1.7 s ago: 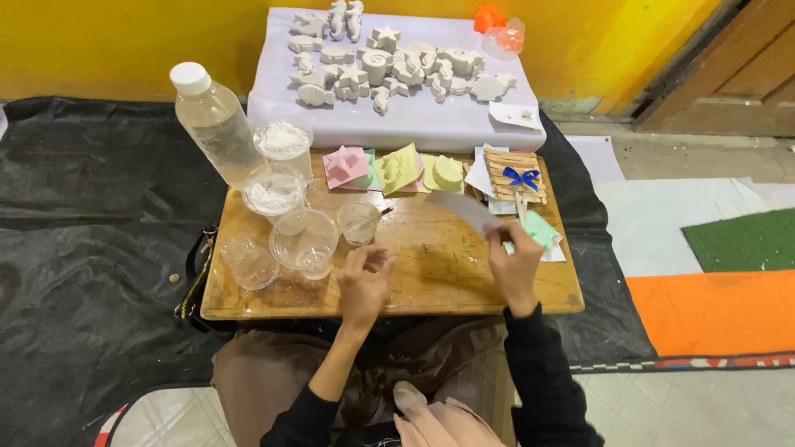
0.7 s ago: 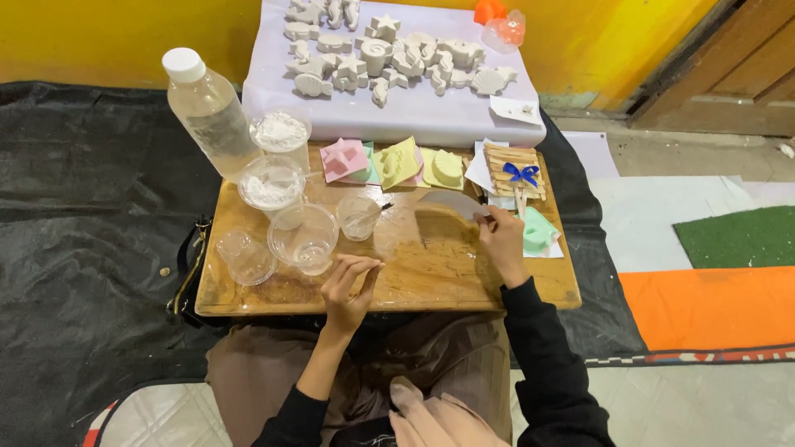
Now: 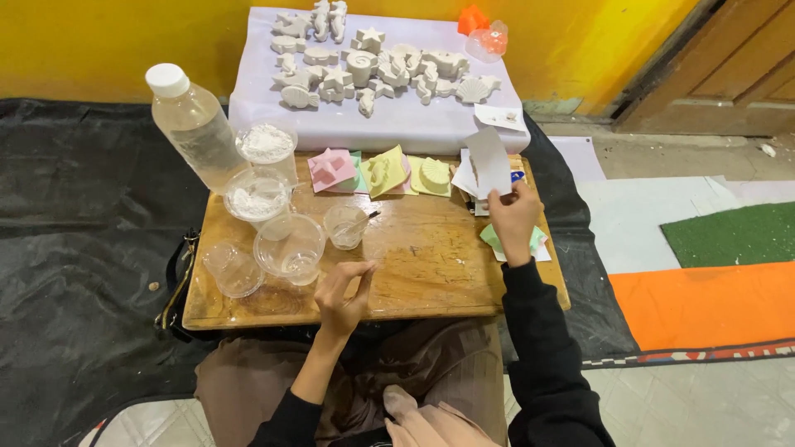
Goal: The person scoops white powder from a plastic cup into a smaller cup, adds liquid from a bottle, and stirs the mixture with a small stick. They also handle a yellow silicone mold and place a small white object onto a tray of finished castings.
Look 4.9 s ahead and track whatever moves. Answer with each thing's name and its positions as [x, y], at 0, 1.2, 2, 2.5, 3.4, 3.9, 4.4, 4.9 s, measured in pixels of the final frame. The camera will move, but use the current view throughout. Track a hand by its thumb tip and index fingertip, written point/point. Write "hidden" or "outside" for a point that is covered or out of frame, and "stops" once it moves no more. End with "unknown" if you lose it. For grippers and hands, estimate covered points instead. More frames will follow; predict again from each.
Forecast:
white paper piece: [488, 161] [455, 168] [467, 171] stops
large clear plastic water cup: [291, 250] [291, 250] [291, 250] [291, 250] [291, 250] [290, 249] [279, 264] [310, 267]
left hand: [377, 263]/[377, 266] [372, 270]/[370, 274] [372, 274]/[371, 277] [373, 275]/[372, 278] [333, 285]/[332, 294] [320, 262]/[258, 249] [287, 298]/[258, 277] [255, 272]/[200, 247]
right hand: [491, 193]/[497, 194] [464, 188]/[466, 194] [473, 188]/[470, 196] [481, 186]/[476, 197] [489, 200]/[480, 218] [312, 279]/[329, 217] [256, 295]/[285, 216] [284, 302]/[320, 213]

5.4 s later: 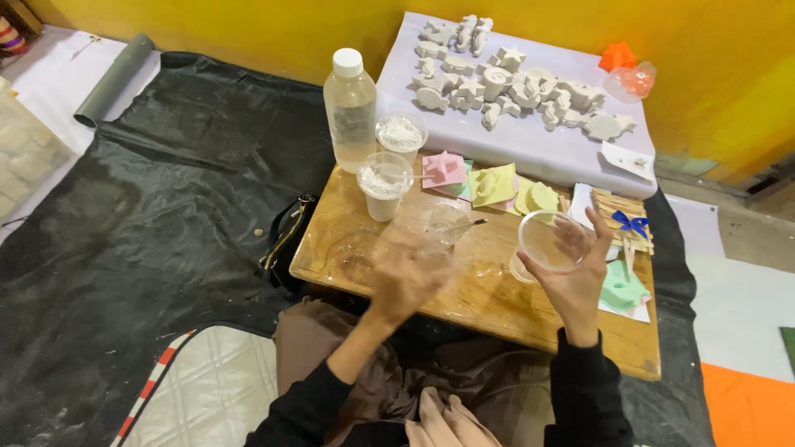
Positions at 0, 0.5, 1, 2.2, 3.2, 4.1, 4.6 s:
large clear plastic water cup: [548, 246] [575, 232] [582, 218] [564, 228] stops
small empty clear plastic cup: [411, 230] [475, 227] [537, 225] [520, 229] stops
small clear plastic mixing cup: [445, 227] [445, 227] [445, 227] [402, 242] [389, 247] stops
thin stirring stick with black tip: [465, 226] [465, 226] [465, 226] [424, 234] [407, 242] stops
clear plastic spoon: [411, 179] [411, 179] [411, 179] [411, 179] [403, 181] [429, 181] [430, 188]
left hand: [455, 274]/[426, 254] [533, 241]/[538, 200] [539, 232]/[543, 192] [419, 259]/[400, 221] [402, 206]/[364, 168] [410, 202]/[381, 160] [408, 207]/[381, 164]
right hand: [515, 255]/[590, 205] [548, 238]/[623, 198] [555, 221]/[626, 188] [434, 234]/[439, 227] [405, 179]/[401, 187] [450, 163]/[442, 174] [466, 167]/[458, 176]

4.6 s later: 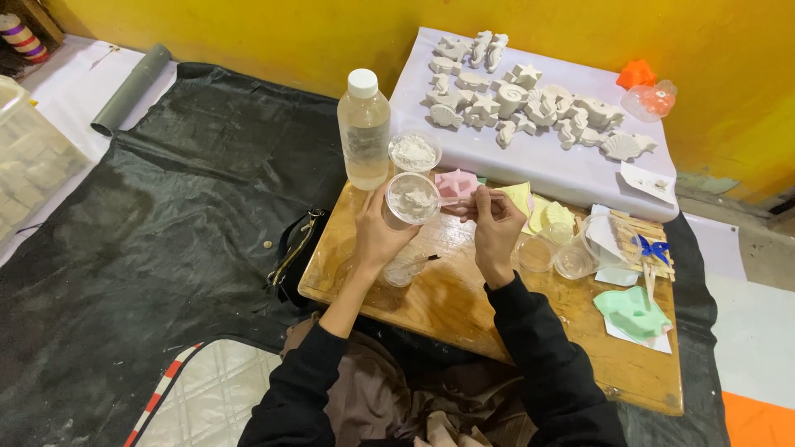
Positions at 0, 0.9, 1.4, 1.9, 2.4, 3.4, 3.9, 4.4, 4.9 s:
thin stirring stick with black tip: [419, 261] [419, 261] [419, 261] [419, 261] [419, 261] [393, 250] [380, 246] stops
clear plastic spoon: [443, 205] [444, 203] [442, 203] [444, 212] [442, 252] [440, 269] [434, 257] [419, 267] [442, 199]
left hand: [422, 225]/[395, 181] [419, 226]/[392, 181] [419, 225]/[392, 180] [412, 225]/[381, 184] [409, 297]/[380, 239] [419, 244]/[421, 234] [380, 243]/[380, 240] [384, 243]/[383, 240] [384, 238]/[384, 237]
right hand: [482, 186]/[474, 195] [482, 189]/[474, 198] [482, 190]/[473, 197] [490, 195]/[480, 203] [483, 235]/[473, 243] [479, 257]/[468, 263] [467, 247]/[458, 252] [431, 271]/[422, 273] [481, 188]/[471, 197]

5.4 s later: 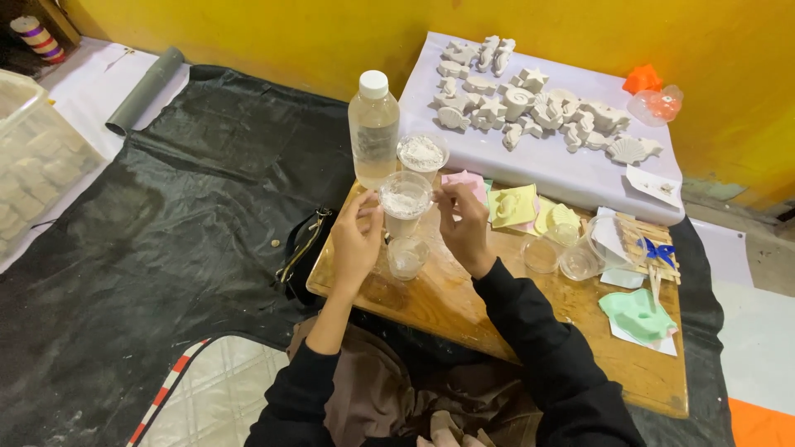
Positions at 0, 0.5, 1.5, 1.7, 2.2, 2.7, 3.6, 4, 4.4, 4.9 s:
clear plastic spoon: [426, 196] [436, 191] [438, 195] [438, 195] [439, 195] [440, 192] [443, 238] [428, 258] [467, 226] [429, 193]
left hand: [379, 206]/[371, 193] [382, 202]/[378, 190] [382, 202]/[379, 191] [382, 202]/[379, 189] [383, 202]/[380, 191] [383, 202]/[380, 191] [425, 283]/[395, 234] [422, 284]/[395, 236] [420, 285]/[408, 245] [425, 288]/[405, 250]
right hand: [442, 192]/[438, 195] [475, 173]/[468, 181] [474, 179]/[468, 187] [474, 177]/[468, 185] [478, 177]/[471, 184] [478, 177]/[470, 184] [477, 213]/[471, 222] [444, 254]/[437, 263] [509, 205]/[506, 217] [451, 185]/[445, 191]

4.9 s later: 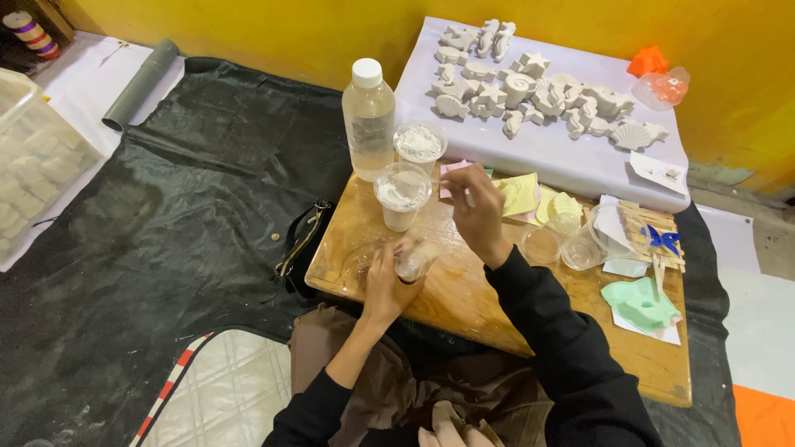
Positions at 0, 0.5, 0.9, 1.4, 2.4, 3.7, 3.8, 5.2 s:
large clear plastic water cup: [590, 241] [590, 241] [590, 241] [590, 241] [590, 241] [590, 241] [590, 241] [619, 251]
small clear plastic mixing cup: [414, 258] [416, 265] [418, 266] [419, 266] [410, 259] [413, 267] [416, 269] [475, 277]
clear plastic spoon: [425, 185] [413, 188] [413, 187] [428, 177] [436, 180] [467, 218] [429, 195] [426, 210]
left hand: [424, 281]/[403, 243] [427, 284]/[410, 236] [429, 295]/[410, 234] [423, 294]/[396, 226] [420, 282]/[404, 241] [418, 294]/[410, 245] [426, 293]/[417, 244] [479, 304]/[472, 251]
right hand: [447, 176]/[441, 182] [427, 181]/[424, 188] [425, 178]/[421, 187] [458, 154]/[451, 164] [476, 160]/[469, 166] [497, 211]/[488, 213] [460, 186]/[449, 192] [596, 244]/[640, 255]

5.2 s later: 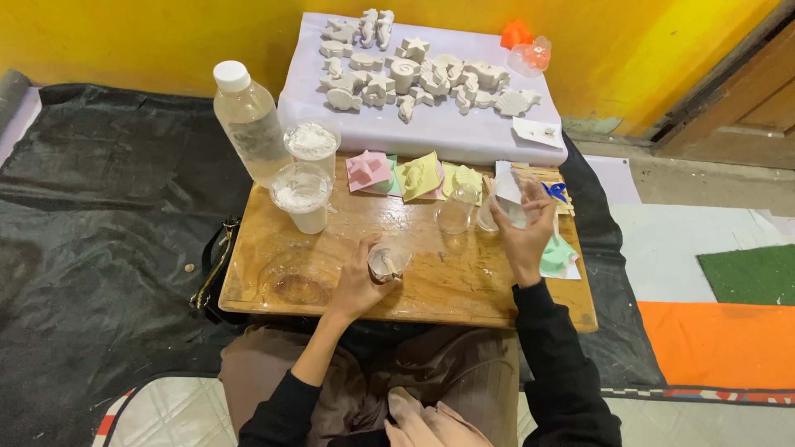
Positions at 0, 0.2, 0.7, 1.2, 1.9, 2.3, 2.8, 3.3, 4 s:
large clear plastic water cup: [507, 207] [515, 218] [443, 255] [438, 251] [442, 247] [443, 242] [444, 238] [445, 238] [432, 249]
small clear plastic mixing cup: [389, 261] [391, 263] [398, 276] stops
thin stirring stick with black tip: [391, 267] [391, 267] [391, 267] [377, 279] [366, 254] [363, 253] [363, 255] [363, 256] [376, 265]
left hand: [399, 285]/[382, 236] [400, 287]/[386, 238] [404, 308]/[395, 251] [390, 276]/[387, 274] [386, 248]/[378, 250] [383, 250]/[375, 246] [382, 251]/[373, 249] [383, 251]/[375, 252] [387, 250]/[384, 249]
right hand: [488, 205]/[524, 208] [483, 231]/[533, 218] [428, 272]/[451, 249] [421, 268]/[430, 254] [424, 264]/[428, 255] [428, 261]/[426, 252] [430, 257]/[426, 248] [431, 259]/[427, 250] [426, 265]/[433, 243]

